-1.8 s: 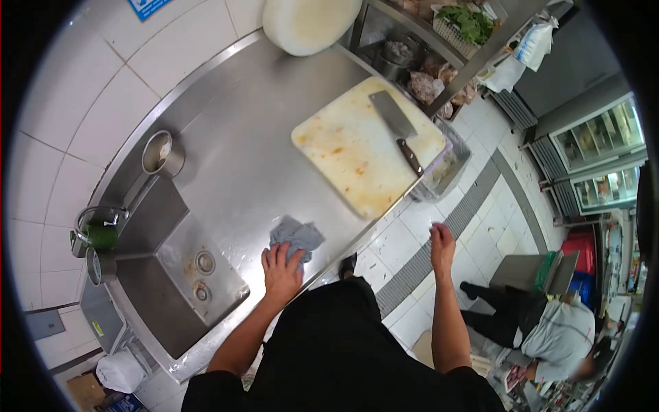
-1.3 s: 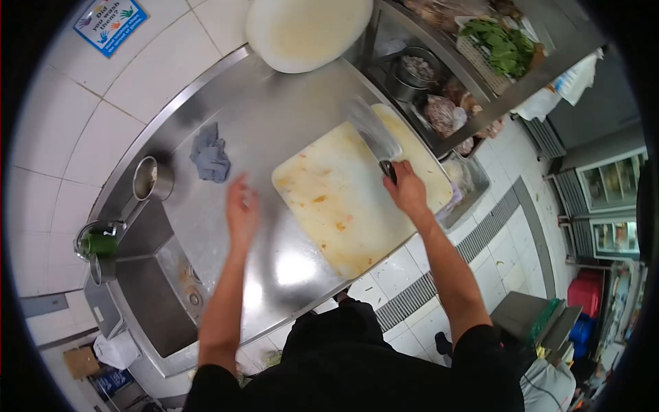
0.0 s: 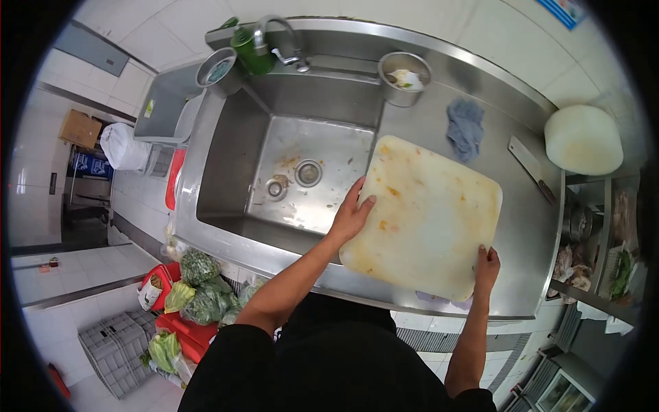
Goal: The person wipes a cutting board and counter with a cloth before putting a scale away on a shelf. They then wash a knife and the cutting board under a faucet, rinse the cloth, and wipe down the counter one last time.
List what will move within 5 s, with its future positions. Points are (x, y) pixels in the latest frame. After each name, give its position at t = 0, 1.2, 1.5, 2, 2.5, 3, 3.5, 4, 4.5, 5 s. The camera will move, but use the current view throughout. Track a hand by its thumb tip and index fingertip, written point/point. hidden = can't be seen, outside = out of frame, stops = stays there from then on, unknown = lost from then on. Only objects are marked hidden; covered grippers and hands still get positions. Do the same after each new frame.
stained rectangular white cutting board: (424, 218) (436, 242) (436, 246) (426, 245) (412, 227) (310, 167) (287, 161) (301, 171) stops
lavender cloth: (443, 300) (443, 300) (443, 300) (443, 300) (443, 300) (417, 223) (390, 216) (312, 142) (264, 109) (285, 112)
clump of food scraps: (282, 179) (306, 173) (306, 173) (333, 130) (396, 74) hidden hidden hidden hidden hidden
left hand: (370, 194)/(367, 180) (314, 179)/(314, 178) (313, 177)/(313, 178) (337, 131)/(338, 129) (357, 123)/(357, 123) (243, 164)/(252, 157) (255, 159)/(261, 161) (268, 156)/(262, 151) (281, 74)/(289, 60) (281, 110)/(286, 105)
right hand: (485, 245)/(485, 246) (471, 235)/(469, 236) (472, 237)/(471, 237) (475, 240)/(476, 240) (474, 237)/(476, 239) (421, 221)/(443, 215) (417, 216)/(431, 215) (317, 115)/(316, 122) (278, 86)/(277, 93) (266, 85)/(277, 89)

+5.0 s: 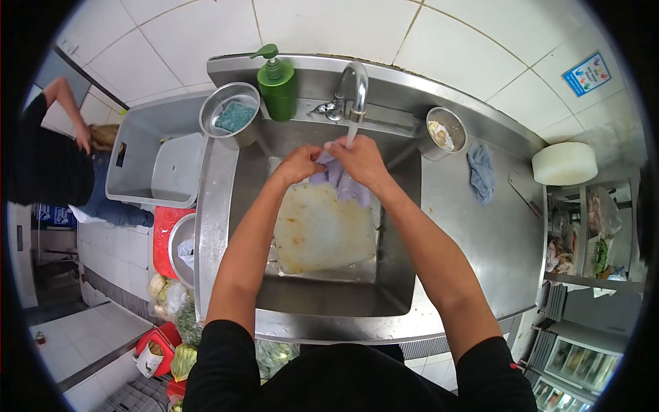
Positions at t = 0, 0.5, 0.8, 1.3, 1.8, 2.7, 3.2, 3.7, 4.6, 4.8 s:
lavender cloth: (341, 177) (329, 184) (334, 171) (338, 164) (335, 167) (305, 206) (291, 231) (309, 265) (555, 292) (566, 275)
left hand: (323, 170)/(325, 162) (343, 159)/(347, 153) (324, 158)/(328, 148) (333, 184)/(333, 168) (327, 185)/(327, 155) (298, 215)/(302, 204) (310, 245)/(307, 243) (304, 263)/(309, 266) (555, 288)/(557, 284) (565, 267)/(565, 264)
right hand: (330, 149)/(337, 152) (351, 153)/(352, 145) (346, 160)/(346, 156) (352, 154)/(348, 145) (347, 174)/(348, 148) (313, 219)/(310, 203) (301, 227)/(299, 221) (326, 269)/(323, 260) (582, 290)/(573, 294) (585, 261)/(578, 263)

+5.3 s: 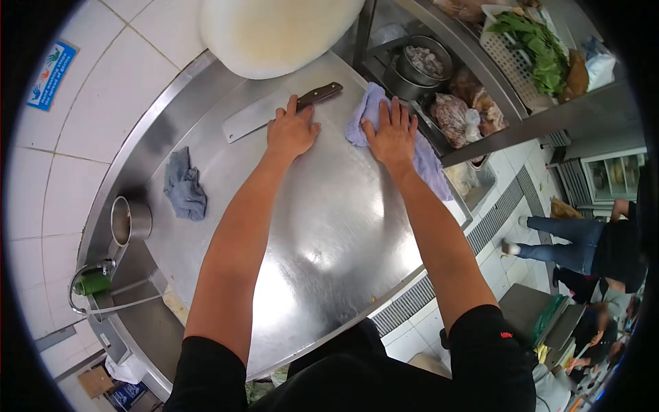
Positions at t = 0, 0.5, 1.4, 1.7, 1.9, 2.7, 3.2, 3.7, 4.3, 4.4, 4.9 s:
blue-gray cloth: (184, 185) (177, 173) (169, 312) (158, 255) (155, 259) (154, 246) (172, 327) (145, 327) (163, 223) stops
lavender cloth: (396, 139) (367, 116) (181, 281) (187, 237) (215, 190) (175, 266) (261, 266) (170, 333) (207, 277) (225, 267) (329, 125)
steel pot of food scraps: (130, 220) (130, 220) (130, 220) (128, 221) (130, 239) (124, 226) (127, 221) stops
left hand: (315, 128)/(310, 109) (207, 180)/(194, 165) (150, 312)/(145, 308) (130, 256)/(117, 245) (131, 266)/(126, 265) (124, 253)/(120, 252) (141, 339)/(145, 332) (110, 352)/(111, 341) (178, 279)/(172, 256) (210, 269)/(194, 243) (337, 119)/(330, 100)
right hand: (366, 122)/(388, 101) (341, 117)/(353, 93) (165, 290)/(156, 280) (176, 221)/(181, 200) (194, 183)/(204, 160) (181, 266)/(172, 259) (255, 274)/(258, 253) (171, 327)/(163, 316) (339, 341)/(338, 334) (370, 341)/(369, 338) (442, 322)/(438, 321)

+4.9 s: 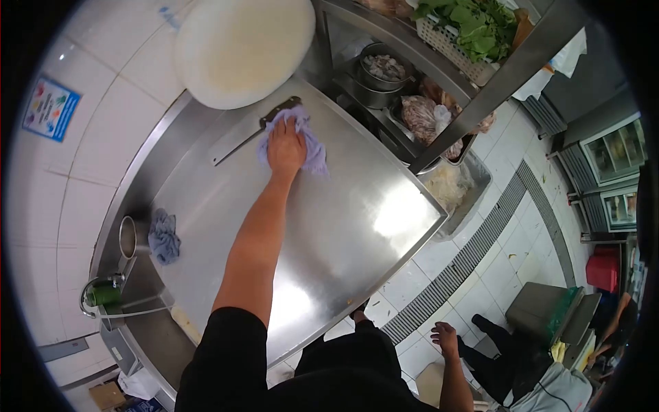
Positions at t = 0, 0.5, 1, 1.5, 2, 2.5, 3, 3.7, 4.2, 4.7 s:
lavender cloth: (293, 141) (309, 111) (426, 218) (225, 367) (186, 369) (175, 313) (231, 272) (306, 111) (393, 253) (214, 383)
left hand: (300, 135)/(292, 119) (327, 107)/(319, 92) (443, 232)/(446, 218) (235, 372)/(228, 363) (191, 380)/(185, 366) (171, 309)/(171, 309) (253, 267)/(228, 252) (329, 103)/(317, 89) (410, 271)/(420, 251) (224, 385)/(210, 375)
right hand: (436, 326)/(434, 325) (440, 340)/(436, 341) (441, 326)/(437, 326) (393, 351)/(392, 347) (381, 371)/(381, 366) (394, 360)/(394, 356) (410, 344)/(408, 343) (427, 356)/(423, 357) (428, 321)/(424, 321) (385, 322)/(388, 318)

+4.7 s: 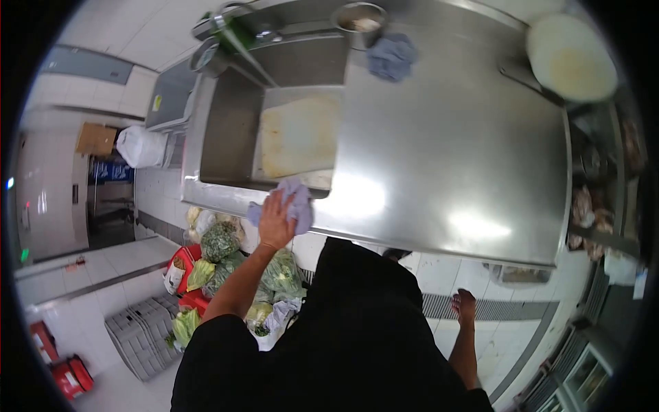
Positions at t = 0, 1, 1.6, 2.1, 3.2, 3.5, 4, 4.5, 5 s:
lavender cloth: (285, 207) (258, 87) (249, 84) (243, 76) (241, 61) (246, 65) (250, 69) (266, 60) (238, 65)
left hand: (295, 219)/(292, 196) (240, 77)/(250, 76) (241, 77)/(247, 74) (235, 71)/(234, 71) (227, 51)/(232, 50) (236, 49)/(241, 46) (233, 45)/(240, 44) (260, 64)/(261, 59) (248, 78)/(256, 67)
right hand: (461, 290)/(458, 289) (277, 112)/(291, 102) (249, 64)/(255, 67) (248, 58)/(253, 60) (249, 40)/(258, 47) (236, 44)/(244, 51) (249, 55)/(260, 57) (267, 52)/(270, 44) (236, 62)/(236, 55)

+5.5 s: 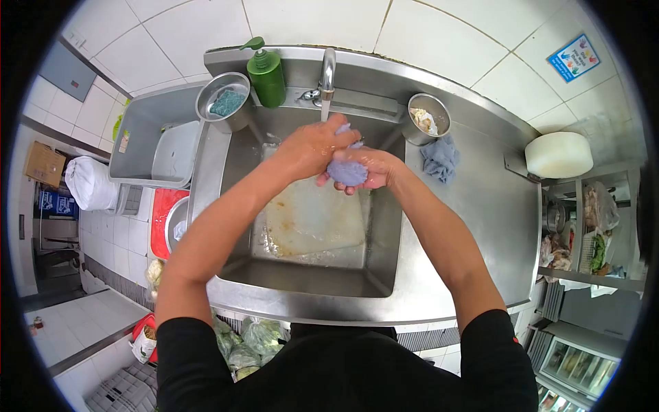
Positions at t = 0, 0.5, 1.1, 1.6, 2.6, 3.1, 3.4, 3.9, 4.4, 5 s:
lavender cloth: (347, 167) (334, 172) (330, 189) (356, 249) (586, 279) (580, 267) (576, 249) (533, 264) (525, 274) (519, 270)
left hand: (332, 154)/(349, 134) (325, 181)/(329, 173) (344, 185)/(337, 186) (300, 228)/(301, 227) (572, 264)/(570, 252) (593, 240)/(591, 238) (586, 231)/(584, 227) (509, 298)/(511, 289) (501, 321)/(506, 307) (508, 253)/(513, 238)
right hand: (334, 156)/(324, 165) (340, 175)/(338, 171) (332, 162)/(332, 155) (404, 231)/(400, 228) (610, 281)/(609, 274) (603, 268)/(602, 261) (593, 258)/(593, 253) (539, 298)/(540, 291) (529, 304)/(533, 301) (530, 256)/(535, 251)

